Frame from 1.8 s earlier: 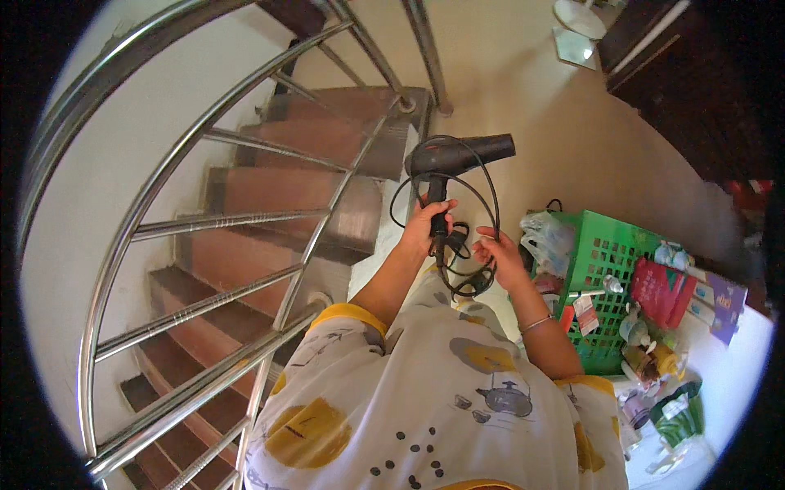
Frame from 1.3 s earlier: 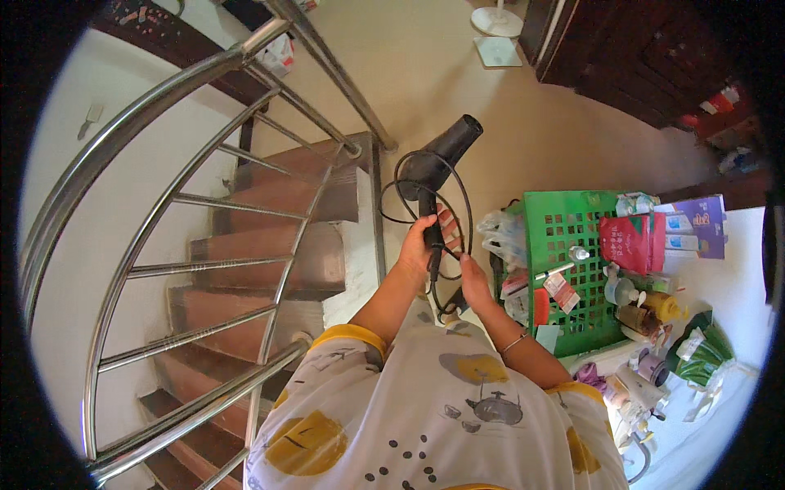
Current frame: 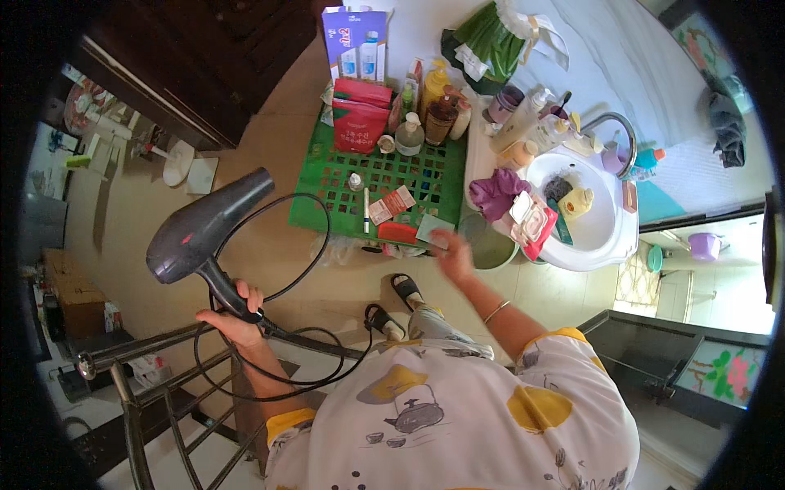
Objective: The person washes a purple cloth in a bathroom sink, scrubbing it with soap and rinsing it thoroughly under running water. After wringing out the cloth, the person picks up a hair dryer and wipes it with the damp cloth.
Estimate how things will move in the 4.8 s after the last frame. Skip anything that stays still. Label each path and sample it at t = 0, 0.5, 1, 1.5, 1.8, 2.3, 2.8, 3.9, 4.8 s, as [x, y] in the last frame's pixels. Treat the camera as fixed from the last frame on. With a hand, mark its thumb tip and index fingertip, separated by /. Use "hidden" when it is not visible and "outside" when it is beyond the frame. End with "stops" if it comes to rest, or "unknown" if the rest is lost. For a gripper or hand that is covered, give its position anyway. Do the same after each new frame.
black corded hair dryer: [202, 230] [282, 225] [283, 205] [299, 227] [306, 237] [310, 247] [283, 298] [324, 276] [228, 214]
purple cloth: [497, 194] [490, 185] [420, 163] [322, 253] [339, 229] [334, 269] [260, 202] [330, 244] [228, 281]
left hand: [197, 318]/[222, 270] [253, 298]/[284, 264] [262, 274]/[292, 245] [303, 290]/[309, 271] [315, 295]/[322, 278] [328, 324]/[329, 294] [309, 302]/[308, 286] [335, 313]/[321, 274] [228, 286]/[246, 257]
right hand: [436, 242]/[434, 236] [479, 189]/[479, 183] [462, 165]/[445, 148] [304, 211]/[316, 191] [334, 158]/[320, 185] [302, 203]/[300, 240] [263, 272]/[248, 257] [301, 248]/[302, 236] [257, 302]/[235, 279]

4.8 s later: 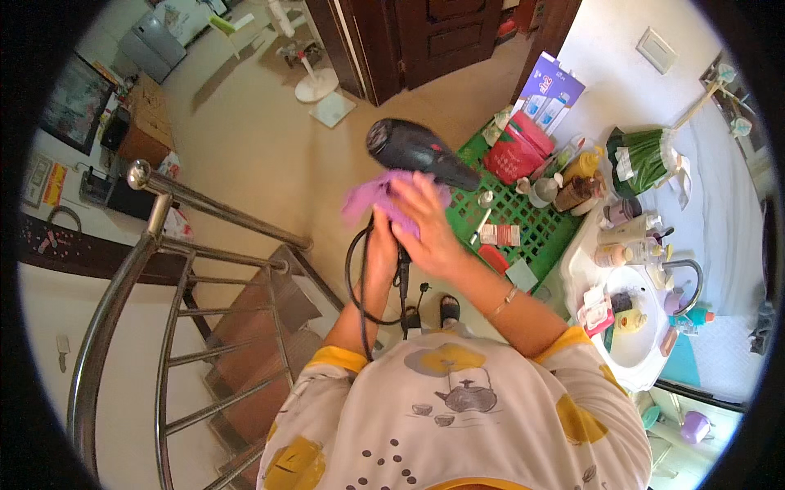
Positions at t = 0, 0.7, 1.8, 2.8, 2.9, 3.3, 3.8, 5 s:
black corded hair dryer: [415, 151] [390, 186] [388, 171] [380, 161] [377, 170] [350, 178] [305, 181] [398, 242]
purple cloth: [390, 198] [435, 163] [469, 214] [430, 223] [432, 229] [417, 203] [437, 255] [395, 274]
left hand: [376, 204]/[398, 193] [383, 256]/[386, 231] [360, 251]/[378, 235] [374, 207]/[382, 198] [379, 210]/[394, 202] [363, 204]/[389, 184] [327, 198]/[340, 189] [411, 297]/[406, 280]
right hand: [397, 232]/[391, 202] [435, 192]/[437, 195] [434, 235]/[409, 211] [402, 182]/[393, 195] [400, 187]/[390, 200] [390, 195]/[388, 185] [449, 240]/[440, 231] [420, 303]/[404, 289]

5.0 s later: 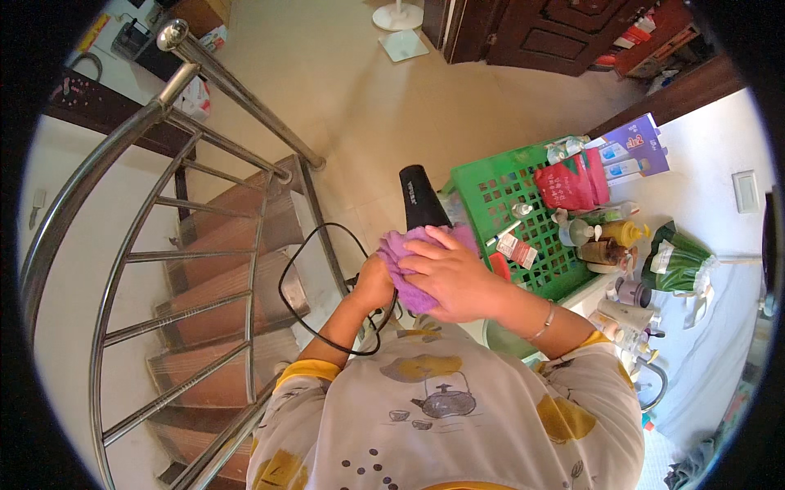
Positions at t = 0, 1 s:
black corded hair dryer: [423, 214] [309, 179]
purple cloth: [417, 260] [488, 189]
left hand: [411, 277]/[414, 257] [361, 206]/[354, 193]
right hand: [425, 296]/[414, 274] [432, 267]/[419, 292]

